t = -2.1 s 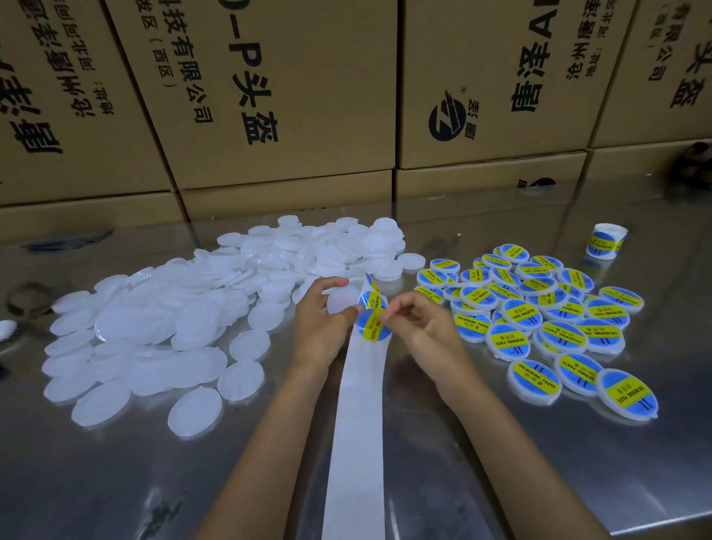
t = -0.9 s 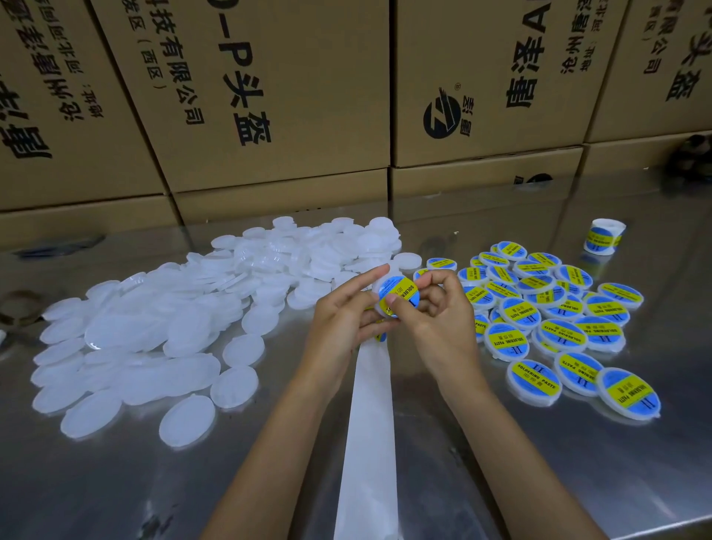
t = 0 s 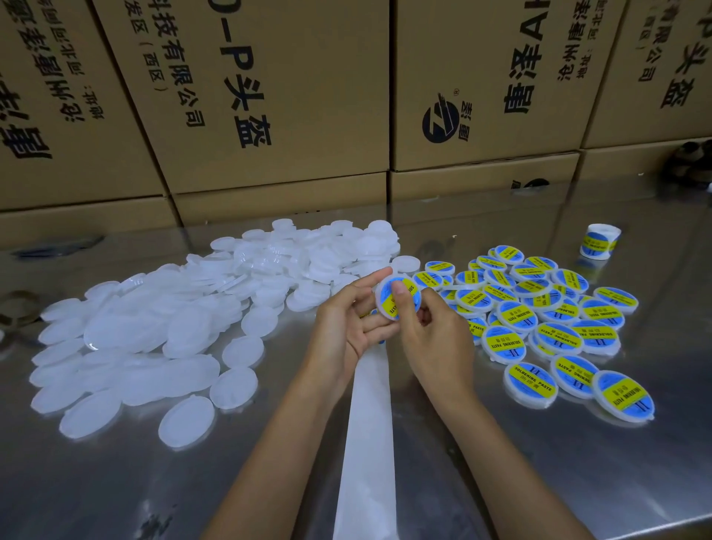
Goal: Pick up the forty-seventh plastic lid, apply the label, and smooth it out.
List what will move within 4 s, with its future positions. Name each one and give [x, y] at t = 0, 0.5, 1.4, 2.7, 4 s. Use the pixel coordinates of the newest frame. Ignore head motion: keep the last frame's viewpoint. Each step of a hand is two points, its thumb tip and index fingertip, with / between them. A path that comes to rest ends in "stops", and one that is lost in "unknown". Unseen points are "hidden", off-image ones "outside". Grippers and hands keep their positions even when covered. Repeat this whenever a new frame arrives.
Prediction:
white plastic lid: [397, 296] [389, 294] [394, 305] stops
round blue and yellow label: [397, 296] [389, 294] [394, 305] [385, 310] [390, 307]
left hand: [371, 288]/[392, 271] [373, 288]/[382, 272] [396, 316]/[391, 280] [372, 288]/[381, 287] [392, 317]/[392, 285]
right hand: [398, 285]/[416, 327] [391, 290]/[403, 329] [425, 281]/[424, 318] [380, 301]/[395, 334] [412, 294]/[409, 332]

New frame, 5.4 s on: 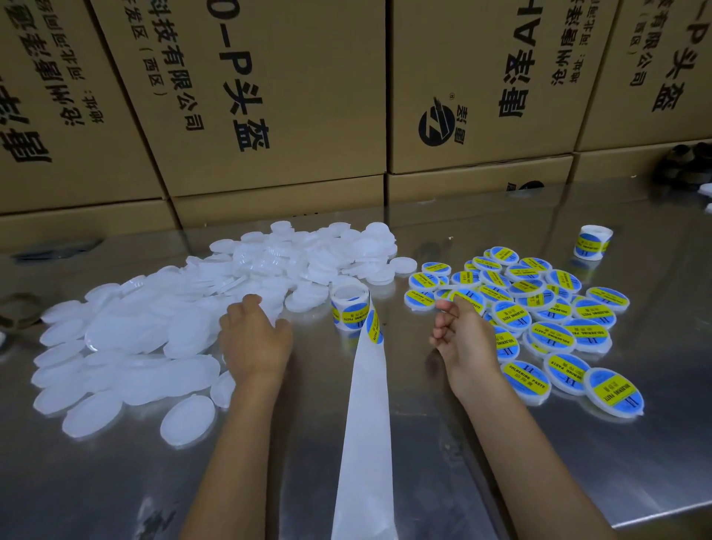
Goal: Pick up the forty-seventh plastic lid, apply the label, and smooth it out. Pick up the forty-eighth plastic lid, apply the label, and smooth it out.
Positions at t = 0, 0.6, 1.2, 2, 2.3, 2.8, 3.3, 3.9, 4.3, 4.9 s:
white plastic lid: hidden [319, 290] [331, 301] [346, 307] [344, 306] [329, 290] [364, 299] [381, 304] [382, 306] [377, 298]
round blue and yellow label: [374, 326] [374, 326] [374, 328] [374, 331] [375, 334] [394, 313] [387, 303] [386, 304] [385, 306] [376, 298]
label roll with white backing strip: [350, 305] [350, 305] [355, 311] [354, 342] [353, 327] [358, 357] stops
left hand: [275, 322]/[255, 302] [300, 288]/[309, 285] [324, 286]/[337, 289] [338, 289]/[352, 298] [332, 287]/[343, 294] [315, 275]/[328, 269] [334, 268]/[375, 270] [363, 285]/[393, 275] [368, 286]/[394, 277] [365, 285]/[386, 268]
right hand: [452, 301]/[435, 306] [372, 309]/[384, 300] [377, 314]/[392, 284] [366, 331]/[372, 319] [375, 333]/[380, 327] [395, 312]/[396, 308] [375, 306]/[392, 296] [371, 306]/[389, 298] [368, 307]/[388, 300] [367, 304]/[404, 323]

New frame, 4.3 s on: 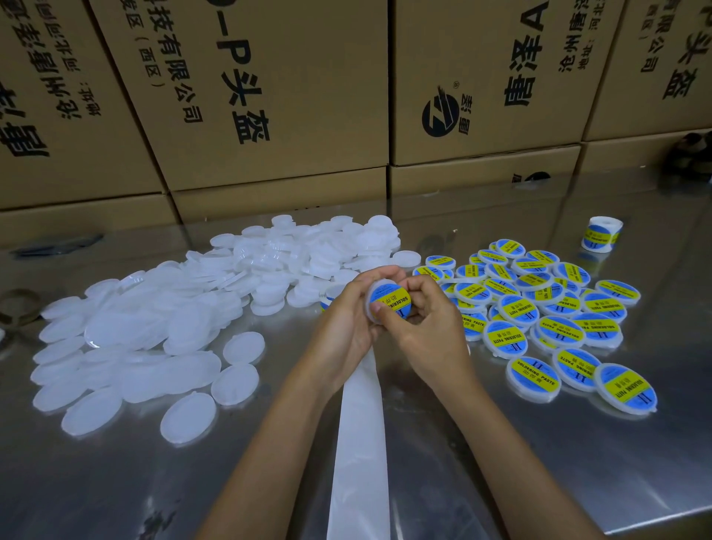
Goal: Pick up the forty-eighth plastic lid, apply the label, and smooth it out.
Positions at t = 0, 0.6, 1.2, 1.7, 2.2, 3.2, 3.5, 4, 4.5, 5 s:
white plastic lid: [386, 301] [383, 292] [391, 300] [382, 305] [392, 310] [388, 314] [378, 305] [400, 294] [381, 294] [386, 296]
left hand: [372, 280]/[398, 271] [369, 279]/[390, 261] [395, 313]/[386, 273] [373, 280]/[376, 281] [395, 308]/[388, 287] [394, 303]/[366, 303] [369, 279]/[348, 303] [398, 321]/[384, 285] [365, 276]/[353, 291] [367, 289]/[364, 277]
right hand: [372, 302]/[393, 295] [371, 299]/[408, 318] [416, 282]/[407, 312] [382, 292]/[407, 326] [411, 278]/[415, 320] [406, 279]/[402, 335] [368, 299]/[408, 335] [418, 285]/[399, 328] [379, 296]/[385, 329] [404, 291]/[399, 322]

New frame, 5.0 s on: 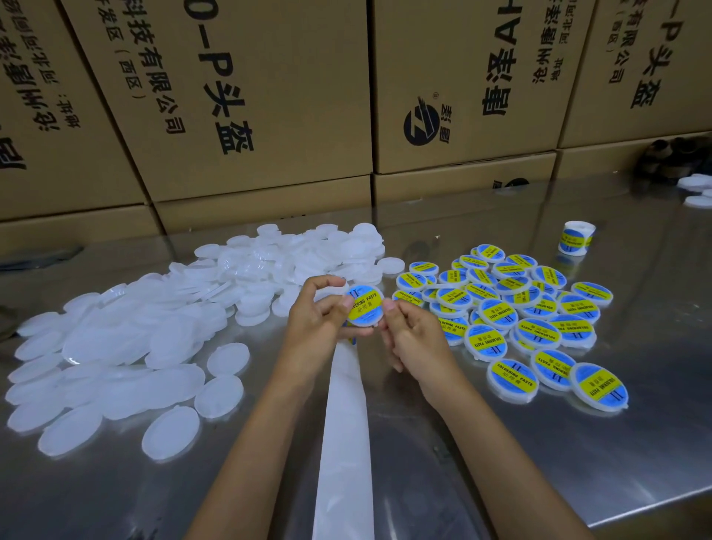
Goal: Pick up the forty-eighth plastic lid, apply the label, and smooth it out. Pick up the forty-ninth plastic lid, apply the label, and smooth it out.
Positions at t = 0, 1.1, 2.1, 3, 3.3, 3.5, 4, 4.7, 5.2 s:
white plastic lid: [363, 305] [434, 358] stops
white plastic lid: [228, 360] [228, 360] [228, 360] [288, 320] [304, 308] [316, 309] [328, 314] stops
round blue and yellow label: hidden hidden hidden hidden [364, 339] [362, 345] [359, 347] [361, 347] [348, 351]
label roll with white backing strip: [345, 347] [345, 347] [335, 324] [355, 317] [350, 318] [351, 320] [345, 365] [343, 370] [337, 368]
left hand: [350, 297]/[346, 285] [305, 301]/[320, 286] [310, 308]/[313, 312] [284, 301]/[304, 299] [309, 298]/[323, 286] [332, 301]/[337, 284] [348, 317]/[353, 291] [345, 311]/[349, 290] [341, 315]/[350, 292]
right hand: [386, 298]/[382, 328] [450, 293]/[436, 296] [336, 339]/[342, 317] [390, 316]/[378, 301] [358, 345]/[364, 306] [352, 348]/[363, 305] [342, 356]/[361, 316] [345, 353]/[373, 341] [357, 348]/[359, 345]

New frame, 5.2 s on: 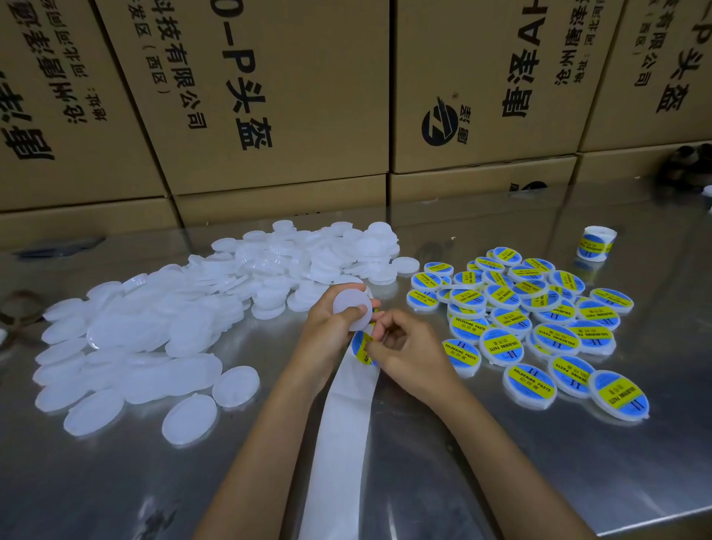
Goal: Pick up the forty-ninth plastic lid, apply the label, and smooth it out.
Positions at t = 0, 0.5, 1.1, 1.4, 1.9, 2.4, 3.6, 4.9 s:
white plastic lid: [353, 308] [338, 295] [384, 302] [386, 302] [385, 301] [365, 299] [389, 304] [378, 312]
round blue and yellow label: [364, 347] [388, 312] [390, 304] [391, 304] [392, 304] [365, 299] [389, 304] [378, 312]
left hand: [357, 312]/[366, 290] [322, 284]/[346, 272] [369, 290]/[389, 274] [375, 301]/[395, 276] [383, 302]/[398, 276] [363, 293]/[373, 275] [389, 315]/[387, 277] [390, 306]/[360, 301]
right hand: [373, 345]/[375, 342] [385, 317]/[397, 303] [387, 303]/[397, 292] [388, 303]/[399, 292] [388, 304]/[398, 293] [391, 304]/[395, 292] [414, 289]/[415, 333] [401, 293]/[403, 333]

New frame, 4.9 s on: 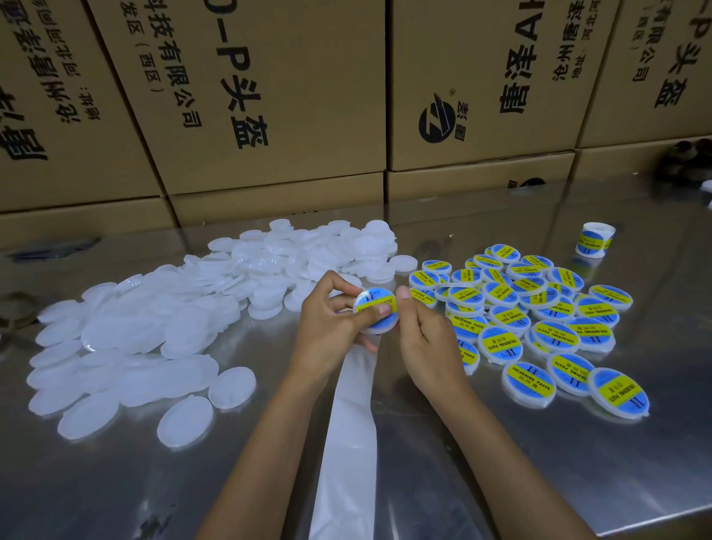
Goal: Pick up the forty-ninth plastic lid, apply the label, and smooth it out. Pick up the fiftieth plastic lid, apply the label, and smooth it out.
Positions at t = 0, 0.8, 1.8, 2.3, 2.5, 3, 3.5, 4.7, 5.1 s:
white plastic lid: [375, 311] [389, 314] [367, 310] [470, 305] stops
white plastic lid: [194, 372] [194, 372] [194, 372] [194, 372] [194, 372] [194, 372] hidden [313, 299] [330, 308]
round blue and yellow label: [375, 311] [389, 314] [367, 308] hidden hidden hidden hidden hidden hidden
label roll with white backing strip: [359, 356] [359, 356] [359, 356] [359, 356] [359, 356] [348, 327] [349, 343] [360, 316] [367, 316]
left hand: [387, 305]/[357, 300] [388, 312]/[385, 296] [348, 280]/[352, 302] [348, 292]/[354, 293] [343, 279]/[343, 309] [304, 309]/[312, 299] [245, 383]/[267, 366] [338, 293]/[332, 295] [369, 298]/[353, 312]
right hand: [398, 292]/[400, 332] [403, 288]/[400, 346] [375, 302]/[387, 335] [432, 291]/[417, 294] [402, 298]/[395, 305] [370, 320]/[375, 318] [372, 323]/[374, 323] [362, 332]/[370, 309] [366, 337]/[381, 323]

